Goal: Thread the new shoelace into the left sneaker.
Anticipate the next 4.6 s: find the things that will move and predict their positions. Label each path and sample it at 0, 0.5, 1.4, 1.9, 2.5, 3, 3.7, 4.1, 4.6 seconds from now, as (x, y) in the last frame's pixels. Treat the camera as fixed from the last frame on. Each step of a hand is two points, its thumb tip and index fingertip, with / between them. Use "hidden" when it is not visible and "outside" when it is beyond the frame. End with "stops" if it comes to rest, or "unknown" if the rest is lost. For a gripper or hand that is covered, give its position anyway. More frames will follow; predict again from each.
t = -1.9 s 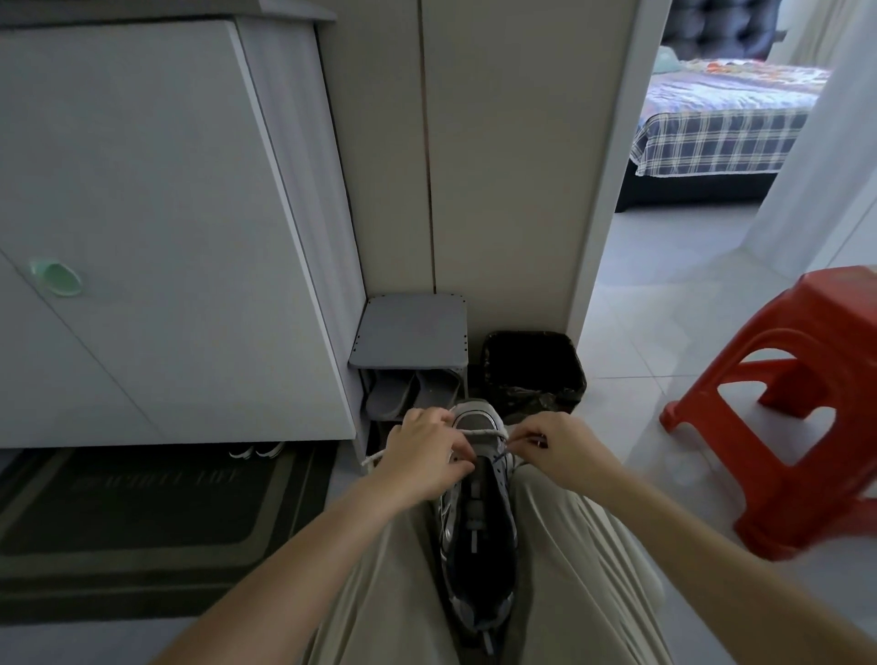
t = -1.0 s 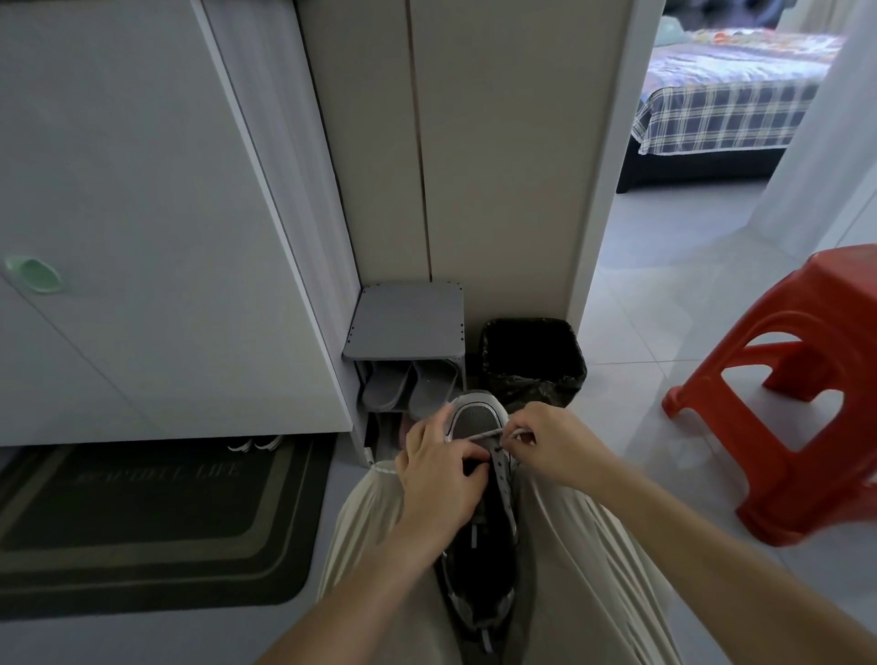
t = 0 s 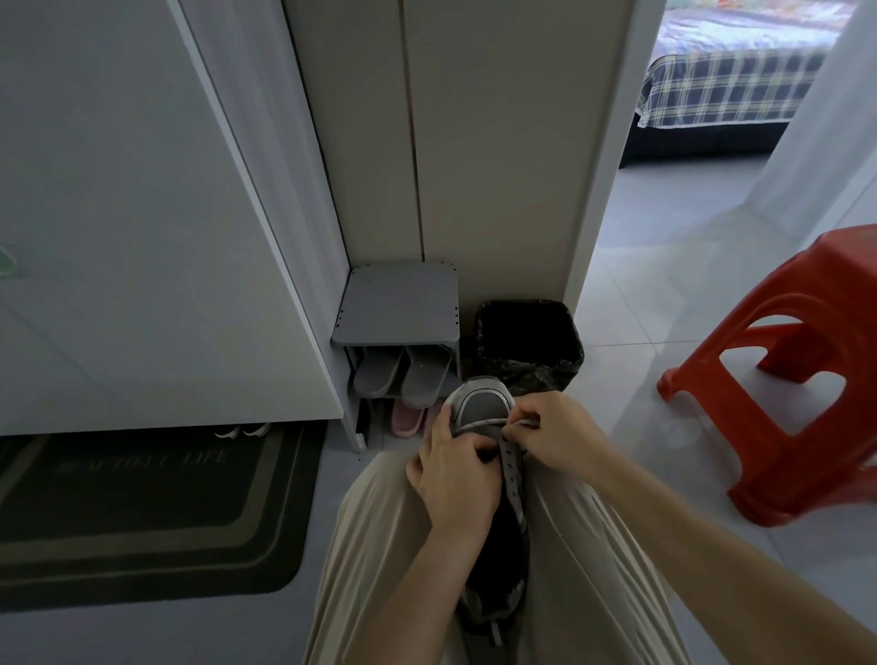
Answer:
grey shoelace: (489, 422) (484, 421) (477, 425) (463, 438) (445, 448) (452, 441) (423, 458) (377, 463) (301, 420)
grey and black sneaker: (499, 510) (494, 510) (475, 511) (462, 519) stops
left hand: (503, 439)/(503, 441) (489, 447)/(487, 454) (474, 438)/(465, 448) (334, 489)/(326, 504) (366, 475)/(359, 445) (395, 455)/(391, 462) (247, 555)/(247, 563) (292, 504)/(297, 501) (310, 432)/(328, 438)
right hand: (504, 428)/(509, 433) (498, 434)/(504, 438) (497, 432)/(494, 426) (531, 430)/(520, 432) (497, 432)/(509, 441) (506, 431)/(512, 436) (489, 436)/(497, 442) (431, 416)/(434, 424) (300, 397)/(305, 401)

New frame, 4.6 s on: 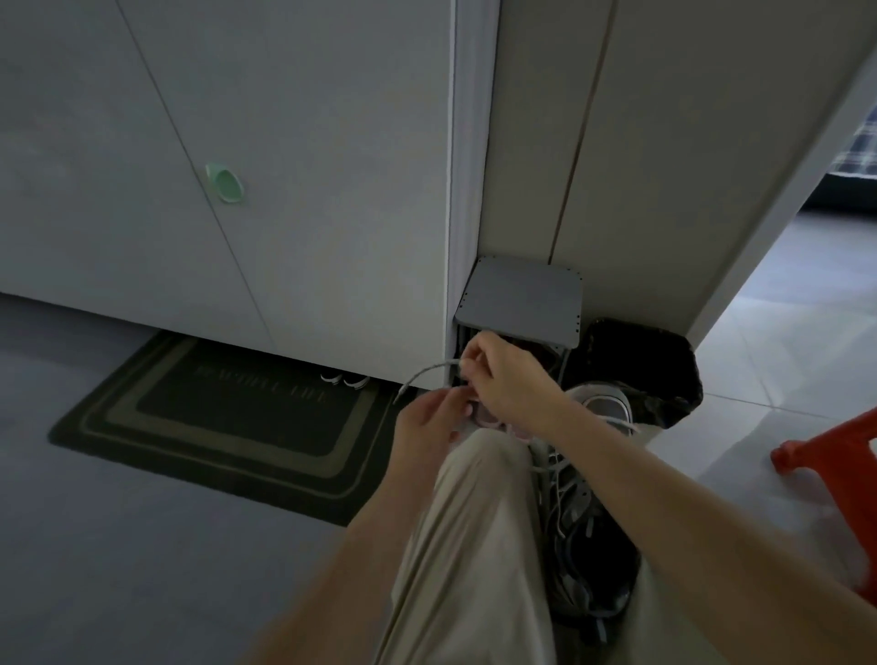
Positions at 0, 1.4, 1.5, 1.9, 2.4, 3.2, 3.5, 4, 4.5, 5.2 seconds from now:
grey shoelace: (459, 377) (474, 429) (474, 425) (472, 403) (479, 434) (457, 415) (448, 414) (428, 425) (429, 434) (583, 413)
left hand: (466, 390)/(480, 399) (455, 384)/(465, 379) (459, 385)/(468, 378) (436, 361)/(446, 352) (451, 369)/(461, 363) (245, 342)/(254, 337) (216, 348)/(221, 340) (170, 367)/(180, 361) (189, 372)/(199, 367) (589, 396)/(587, 404)
right hand: (462, 357)/(462, 362) (463, 392)/(472, 422) (461, 399)/(473, 430) (476, 407)/(486, 434) (466, 401)/(478, 424) (640, 412)/(652, 399) (605, 438)/(623, 427) (599, 435)/(632, 428) (602, 442)/(617, 437) (575, 378)/(583, 367)

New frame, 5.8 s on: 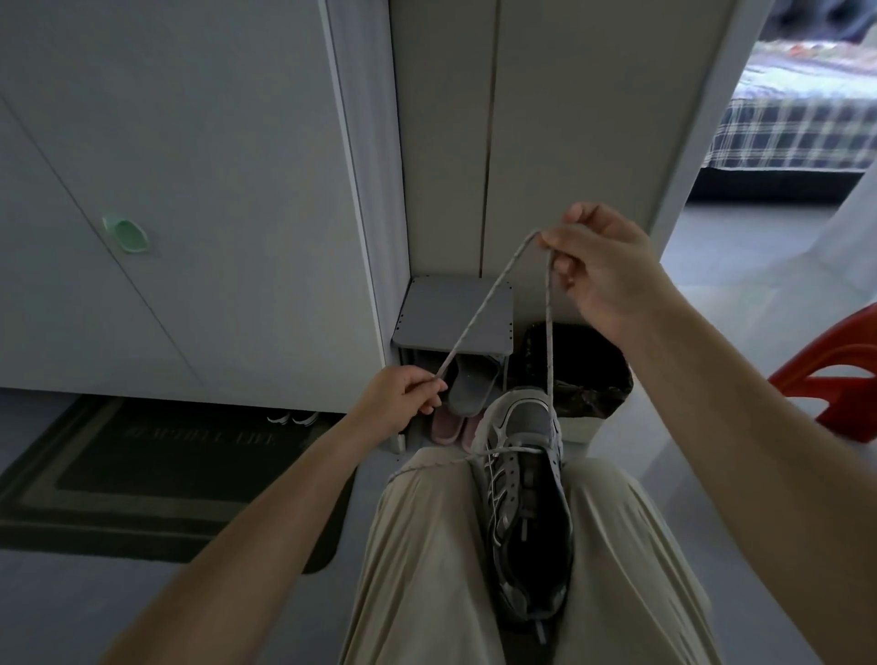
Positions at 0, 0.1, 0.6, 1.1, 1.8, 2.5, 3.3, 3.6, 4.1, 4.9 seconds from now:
grey shoelace: (514, 267) (520, 261) (478, 418) (480, 405) (511, 408) (522, 413) (522, 417) (522, 416) (521, 419) (531, 415)
left hand: (437, 384)/(445, 387) (434, 394)/(439, 400) (450, 380)/(463, 385) (488, 389)/(493, 399) (499, 427)/(502, 422) (513, 441)/(510, 447) (518, 434)/(503, 439) (508, 433)/(490, 441) (510, 431)/(494, 441) (535, 446)/(510, 435)
right hand: (544, 239)/(571, 220) (556, 225)/(577, 206) (472, 352)/(477, 356) (479, 407)/(496, 428) (508, 466)/(512, 479) (521, 454)/(511, 447) (513, 451)/(508, 443) (515, 449)/(509, 442) (514, 450)/(506, 445) (541, 481)/(543, 470)

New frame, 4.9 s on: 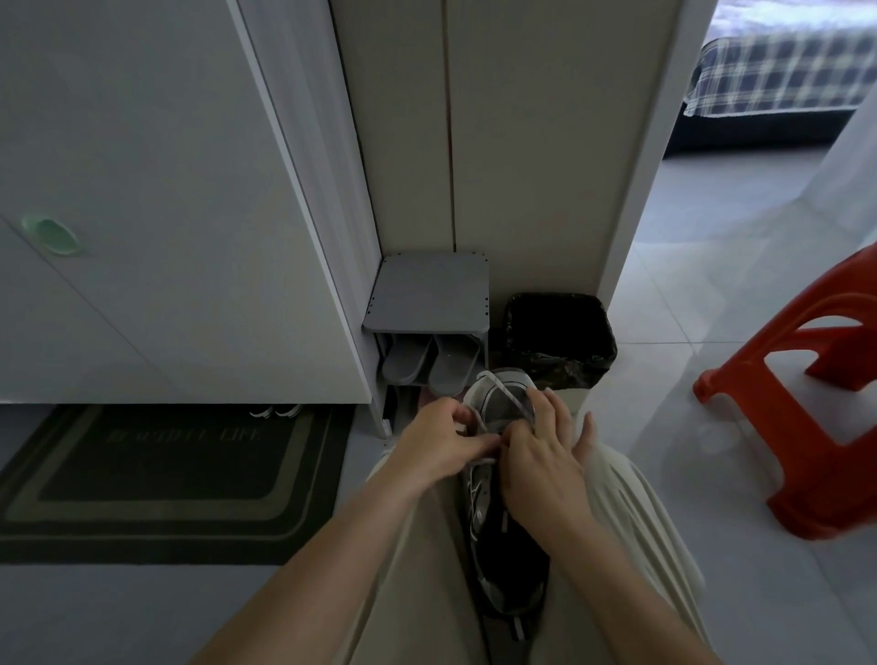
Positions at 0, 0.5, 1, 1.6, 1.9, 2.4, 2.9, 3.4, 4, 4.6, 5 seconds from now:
grey shoelace: (500, 398) (496, 397) (502, 430) (490, 416) (494, 410) (526, 429) (493, 409) (503, 419) (513, 436) (495, 417) (517, 437)
left hand: (503, 431)/(479, 421) (486, 440)/(487, 423) (482, 444)/(478, 424) (475, 422)/(472, 421) (497, 442)/(480, 415) (491, 442)/(481, 434) (490, 439)/(458, 406) (495, 444)/(455, 388) (484, 441)/(449, 385) (493, 445)/(465, 407) (483, 443)/(470, 410)
right hand: (515, 465)/(516, 455) (492, 455)/(499, 450) (536, 455)/(535, 471) (501, 454)/(508, 437) (518, 448)/(526, 448) (617, 446)/(620, 439) (513, 445)/(531, 441) (508, 427)/(517, 415) (588, 448)/(596, 457) (495, 436)/(512, 434) (548, 441)/(560, 446)

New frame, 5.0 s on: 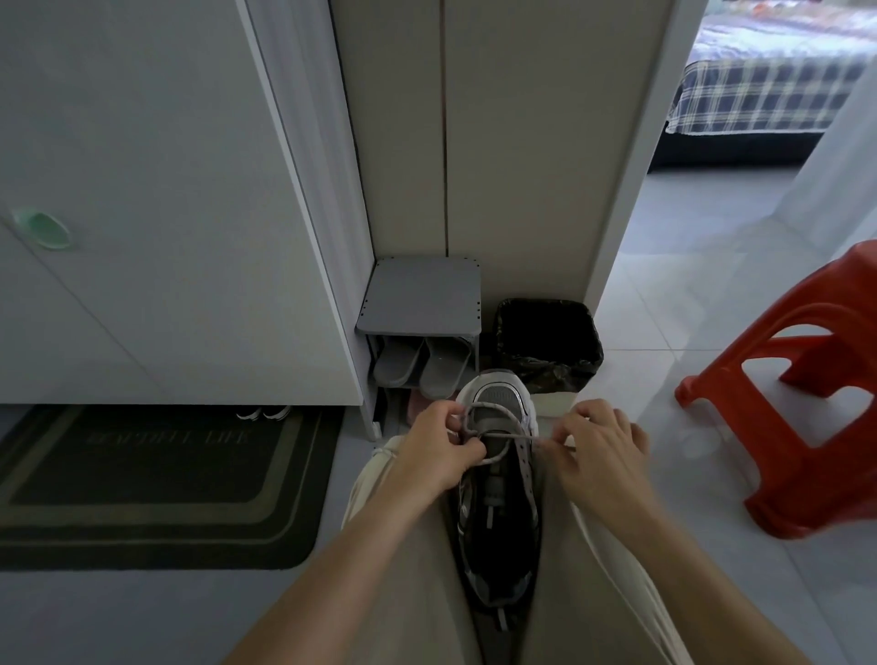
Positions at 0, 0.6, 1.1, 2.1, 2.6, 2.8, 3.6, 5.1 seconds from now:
grey shoelace: (510, 435) (508, 434) (488, 423) (502, 446) (514, 444) (512, 438) (566, 388) (506, 438)
left hand: (477, 440)/(465, 408) (479, 440)/(473, 411) (482, 441)/(478, 408) (476, 436)/(472, 420) (478, 449)/(462, 457) (448, 442)/(443, 450) (526, 373)/(524, 368) (532, 466)/(504, 486)
right hand: (541, 438)/(551, 443) (562, 449)/(566, 454) (492, 430)/(500, 423) (530, 458)/(539, 461) (569, 449)/(576, 452) (569, 450)/(582, 456) (619, 426)/(618, 429) (509, 444)/(497, 443)

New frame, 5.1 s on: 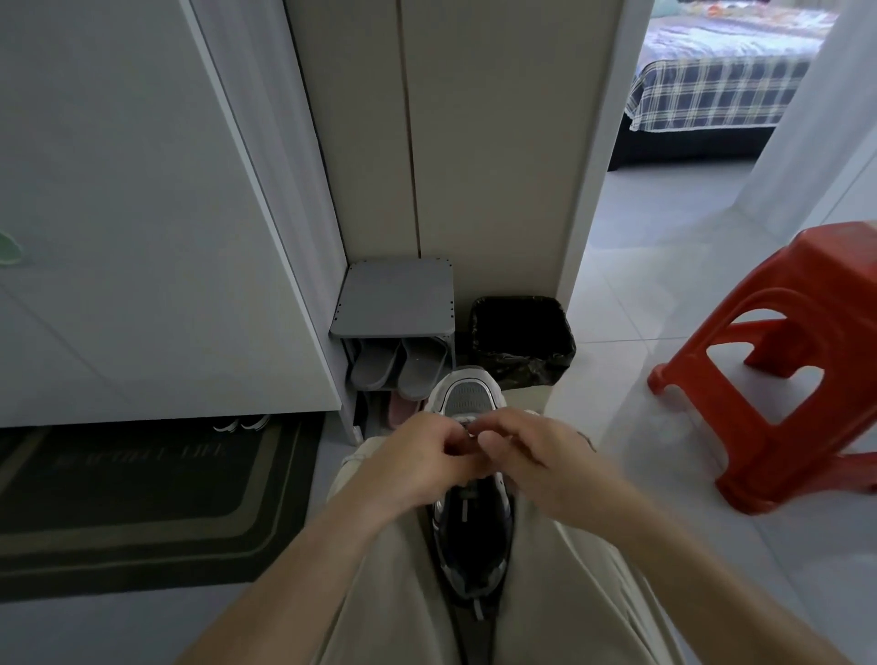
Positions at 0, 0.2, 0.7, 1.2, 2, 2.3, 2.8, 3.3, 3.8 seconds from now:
grey shoelace: (471, 431) (488, 451) (499, 431) (494, 425) (494, 432) (485, 427) (448, 437) (480, 430) (483, 433)
left hand: (498, 456)/(472, 477) (470, 458)/(470, 465) (502, 447)/(493, 457) (486, 440)/(485, 423) (488, 435)/(486, 432) (465, 438)/(460, 445) (342, 474)/(340, 475) (471, 436)/(470, 416) (458, 445)/(457, 447)
right hand: (474, 436)/(464, 436) (506, 432)/(503, 456) (500, 459)/(496, 453) (509, 435)/(502, 436) (489, 456)/(499, 442) (494, 448)/(505, 417) (500, 449)/(511, 411) (490, 457)/(521, 421) (494, 456)/(521, 418)

